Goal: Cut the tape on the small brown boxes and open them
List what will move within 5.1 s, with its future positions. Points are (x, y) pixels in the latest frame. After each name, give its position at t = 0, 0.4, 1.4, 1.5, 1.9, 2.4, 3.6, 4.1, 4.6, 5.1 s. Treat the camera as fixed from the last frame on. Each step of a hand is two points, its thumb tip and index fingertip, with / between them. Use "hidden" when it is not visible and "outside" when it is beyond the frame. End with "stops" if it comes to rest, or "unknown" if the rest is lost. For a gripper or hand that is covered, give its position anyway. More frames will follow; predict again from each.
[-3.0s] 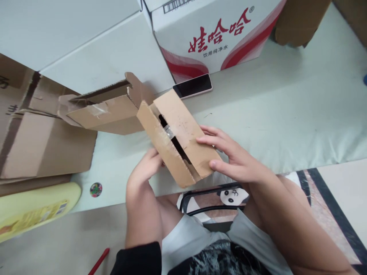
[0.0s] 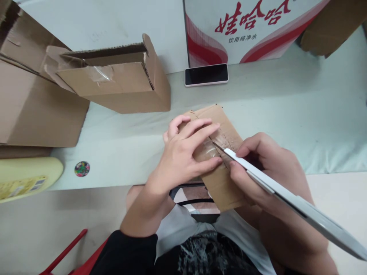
white utility knife: (275, 189) (273, 187) (275, 190) (275, 190) (277, 194) (285, 189) (298, 175) (299, 175) (308, 176) (310, 172)
right hand: (231, 164)/(240, 163) (229, 163)/(237, 163) (231, 163)/(241, 164) (232, 162)/(240, 163) (231, 164)/(240, 166) (236, 165)/(245, 166) (260, 158)/(259, 164) (257, 160)/(258, 165) (257, 160)/(258, 163) (275, 154)/(262, 161)

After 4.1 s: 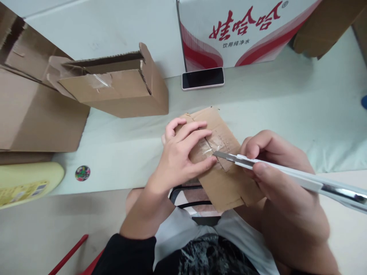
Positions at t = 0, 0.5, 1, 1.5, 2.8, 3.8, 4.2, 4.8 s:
small brown cardboard box: (219, 160) (220, 160) (220, 159) (221, 159) (199, 157) (175, 170) (181, 165) (188, 161)
white utility knife: (290, 175) (299, 176) (299, 171) (317, 150) (242, 129) (248, 135) stops
left hand: (214, 157)/(209, 136) (214, 157)/(209, 135) (213, 157)/(209, 135) (214, 158)/(209, 136) (189, 157)/(182, 130) (146, 135)/(150, 126) unknown
right hand: (248, 160)/(251, 165) (248, 161)/(251, 164) (263, 155)/(255, 162) (363, 134)/(313, 146) (238, 126)/(238, 117) (209, 157)/(199, 153) (231, 137)/(222, 133) (206, 140)/(199, 140)

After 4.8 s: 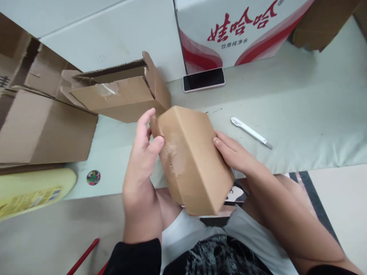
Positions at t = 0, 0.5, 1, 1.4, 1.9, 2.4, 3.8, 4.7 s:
small brown cardboard box: (193, 160) (194, 166) (199, 164) stops
white utility knife: (251, 132) (247, 130) (278, 124) (255, 125) (246, 136) (245, 141) (243, 142) (241, 141)
right hand: (210, 139)/(203, 140) (241, 131)/(243, 122) (288, 109)/(280, 117) (245, 124)/(237, 122) (240, 126)/(217, 134) (212, 140)/(214, 140) stops

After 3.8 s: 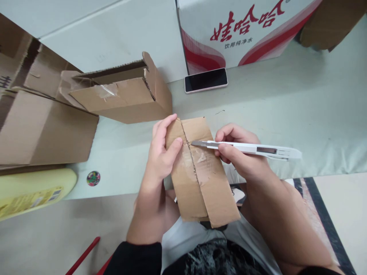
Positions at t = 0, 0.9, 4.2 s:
small brown cardboard box: (201, 171) (201, 171) (183, 141)
white utility knife: (247, 149) (245, 148) (243, 123)
left hand: (182, 139)/(177, 117) (181, 139)/(176, 117) (135, 122)/(162, 119)
right hand: (213, 144)/(214, 145) (212, 144)/(214, 145) (222, 184)/(209, 127)

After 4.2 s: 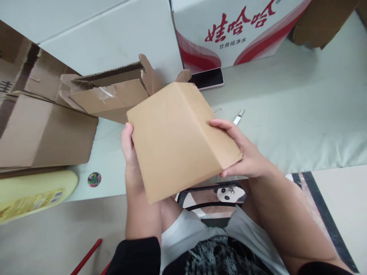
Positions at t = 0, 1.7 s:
small brown cardboard box: (181, 139) (193, 129)
left hand: (133, 122)/(160, 119) (155, 133)/(156, 123)
right hand: (217, 179)/(205, 125) (228, 128)/(224, 125)

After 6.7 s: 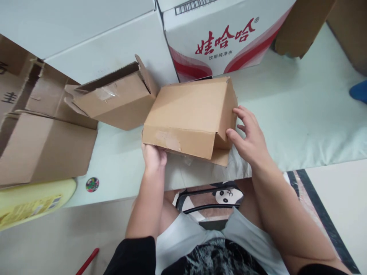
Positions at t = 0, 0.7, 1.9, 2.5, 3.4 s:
small brown cardboard box: (191, 121) (188, 121) (200, 120) (180, 116) (197, 102)
left hand: (153, 128)/(154, 128) (151, 128)/(155, 127) (169, 135)/(162, 127) (149, 130)/(150, 125) (144, 130)/(150, 127)
right hand: (223, 130)/(229, 111) (215, 140)/(222, 111) (223, 129)/(237, 107) (229, 134)/(220, 118) (235, 131)/(236, 114)

